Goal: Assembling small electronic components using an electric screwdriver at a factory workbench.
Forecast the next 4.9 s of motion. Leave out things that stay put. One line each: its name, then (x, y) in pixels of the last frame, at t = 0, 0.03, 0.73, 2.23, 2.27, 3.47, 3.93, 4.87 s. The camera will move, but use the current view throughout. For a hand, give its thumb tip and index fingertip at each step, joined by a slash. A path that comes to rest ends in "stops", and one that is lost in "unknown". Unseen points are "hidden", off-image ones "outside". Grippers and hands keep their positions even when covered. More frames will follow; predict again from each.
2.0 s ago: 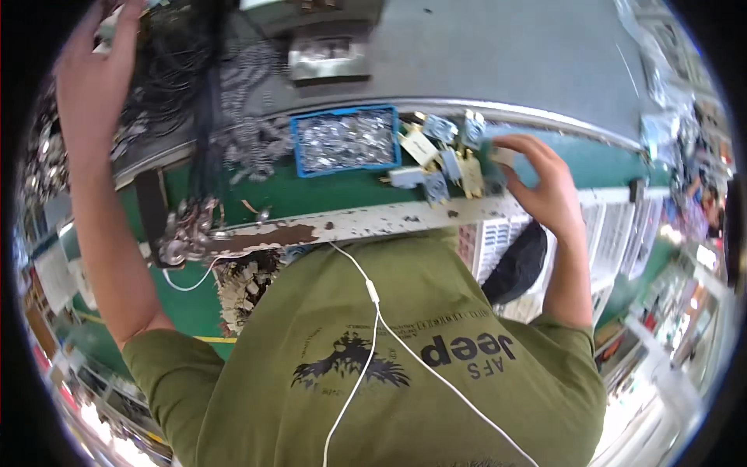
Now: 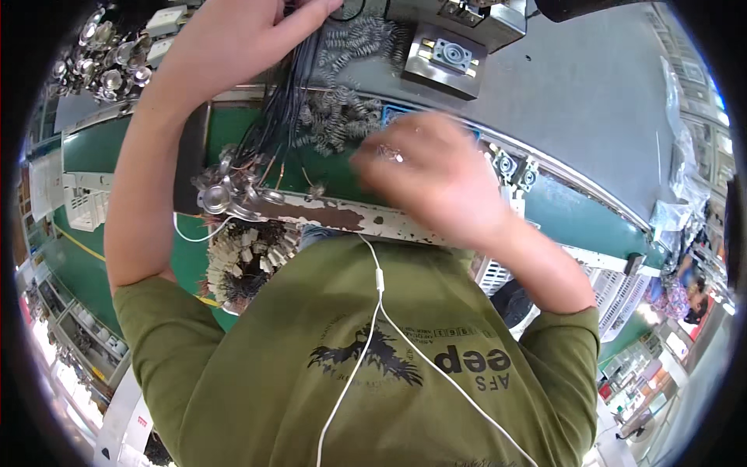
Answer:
metal disc with black sleeved wire: (315, 190) (315, 190) hidden (506, 135) (507, 135) (493, 80) (502, 78) (476, 79)
left hand: (329, 7)/outside (329, 6)/outside (335, 11)/outside (438, 63)/(443, 47) (439, 64)/(445, 48) (419, 50)/(428, 40) (440, 66)/(431, 53) (396, 64)/(412, 57)
right hand: (400, 154)/(380, 136) (373, 186)/(349, 169) (389, 179)/(417, 148) (484, 143)/(506, 109) (484, 142)/(507, 109) (505, 78)/(465, 53) (508, 79)/(487, 49) (478, 88)/(453, 72)

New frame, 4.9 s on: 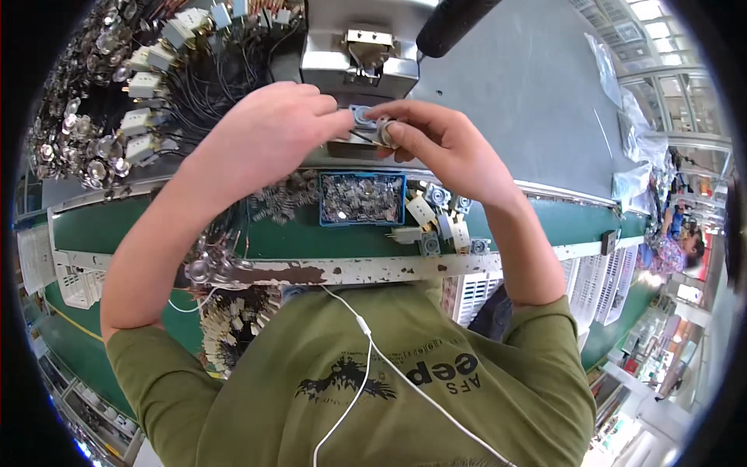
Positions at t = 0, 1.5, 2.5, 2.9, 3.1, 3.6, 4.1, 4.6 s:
black electric screwdriver: (455, 21) (455, 21) outside outside (402, 7) (387, 18) (479, 26) (437, 45)
metal disc with black sleeved wire: (386, 133) (360, 119) (370, 120) (366, 122) stops
left hand: (319, 139)/(330, 130) (345, 126)/(359, 105) (353, 132)/(361, 109) (354, 133)/(364, 110) (353, 134)/(362, 110) (353, 128)/(363, 105) (353, 126)/(359, 105) (351, 129)/(354, 106)
right hand: (388, 141)/(368, 131) outside outside outside outside outside outside outside

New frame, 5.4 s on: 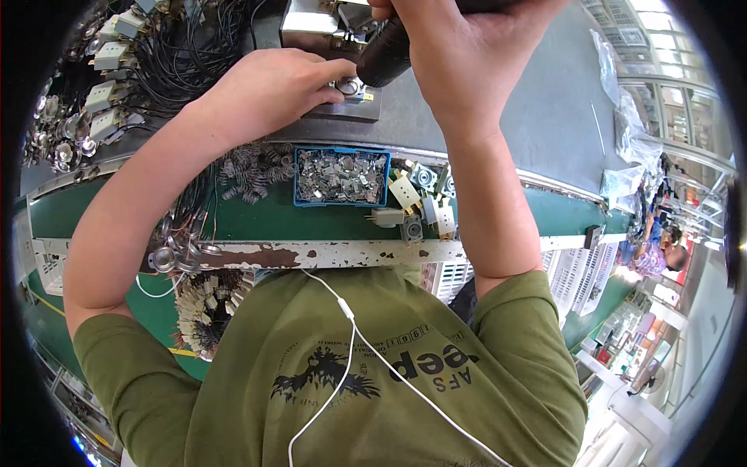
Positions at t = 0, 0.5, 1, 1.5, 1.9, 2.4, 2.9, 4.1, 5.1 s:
black electric screwdriver: (403, 35) (454, 68) outside outside outside outside outside (395, 18) (342, 27)
left hand: (334, 96)/(345, 72) (364, 121)/(380, 104) (347, 183)/(350, 177) (341, 181)/(346, 175) (334, 184)/(340, 177) (332, 180)/(336, 174) (327, 177)/(333, 171) (306, 100)/(307, 91) (325, 95)/(303, 77)
right hand: outside (571, 33)/(597, 20) unknown

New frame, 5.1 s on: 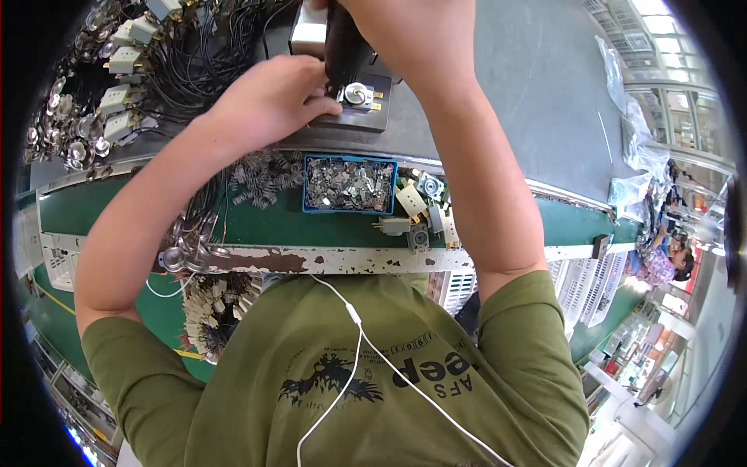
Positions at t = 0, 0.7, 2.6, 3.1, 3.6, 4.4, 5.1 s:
black electric screwdriver: (347, 41) (357, 45) (456, 3) stops
grey and white switch housing: (431, 186) (431, 186) (431, 186) (431, 186) (436, 183) (388, 112) (406, 89)
left hand: (334, 106)/(313, 88) (336, 112)/(325, 87) (222, 377)/(191, 333) (229, 261)/(227, 243) (195, 309)/(192, 299) (196, 96)/(208, 76) (219, 107)/(252, 91)

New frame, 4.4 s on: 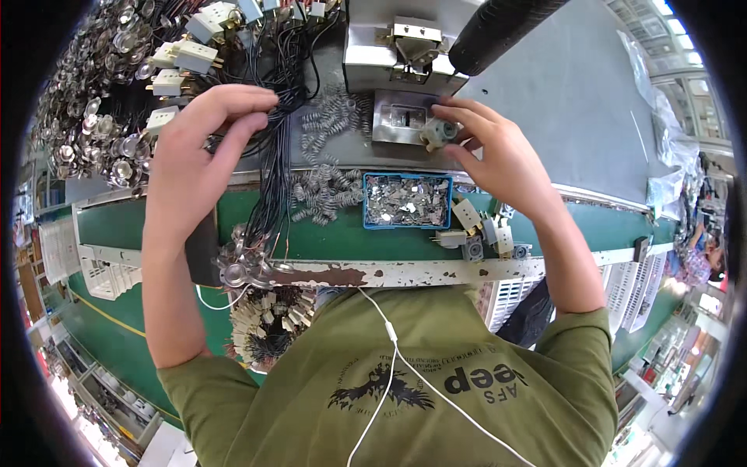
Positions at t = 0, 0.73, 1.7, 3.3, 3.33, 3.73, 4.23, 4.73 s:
grey and white switch housing: (439, 132) (454, 109) (445, 127) (409, 116) stops
metal disc with black sleeved wire: hidden hidden hidden (360, 259) (368, 257) (393, 240) (423, 219) (428, 226)
left hand: (253, 122)/(263, 102) (277, 132)/(310, 116) outside (263, 191)/(284, 177) (255, 186)/(278, 170) (281, 105)/(295, 82) (395, 120)/(400, 110) (399, 126)/(405, 114)
right hand: (447, 145)/(435, 113) (458, 130)/(456, 94) (451, 150)/(451, 117) (343, 204)/(335, 190) (347, 204)/(337, 188) (413, 226)/(391, 187) (412, 199)/(389, 204) (412, 203)/(380, 204)

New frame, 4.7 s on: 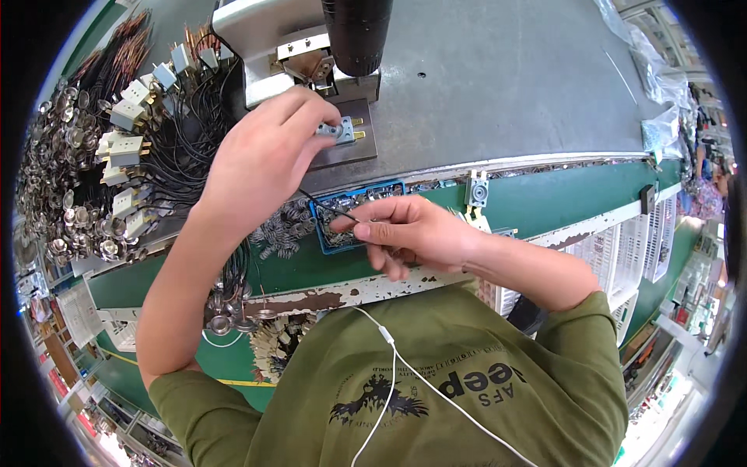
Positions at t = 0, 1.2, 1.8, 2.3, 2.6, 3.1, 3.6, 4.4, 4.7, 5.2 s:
black electric screwdriver: (357, 32) (357, 32) (357, 32) (357, 32) (357, 32) (357, 32) (357, 32) outside outside outside
metal disc with black sleeved wire: (385, 239) (368, 158) (366, 151) (363, 117) (358, 166) (345, 185) (334, 153) (337, 130) (342, 130) (344, 128)
left hand: (326, 145)/(328, 130) (287, 187)/(292, 172) (288, 196)/(303, 174) (311, 188)/(329, 165) (288, 194)/(300, 178) (323, 204)/(300, 190) (316, 182)/(325, 135) (322, 147)/(330, 119) (325, 145)/(335, 116) (323, 148)/(337, 117)
right hand: (359, 222)/(332, 227) (376, 158)/(352, 133) (374, 152)/(357, 134) (382, 108)/(350, 91) (358, 162)/(345, 156) (357, 198)/(327, 169) (468, 76)/(464, 10) unknown

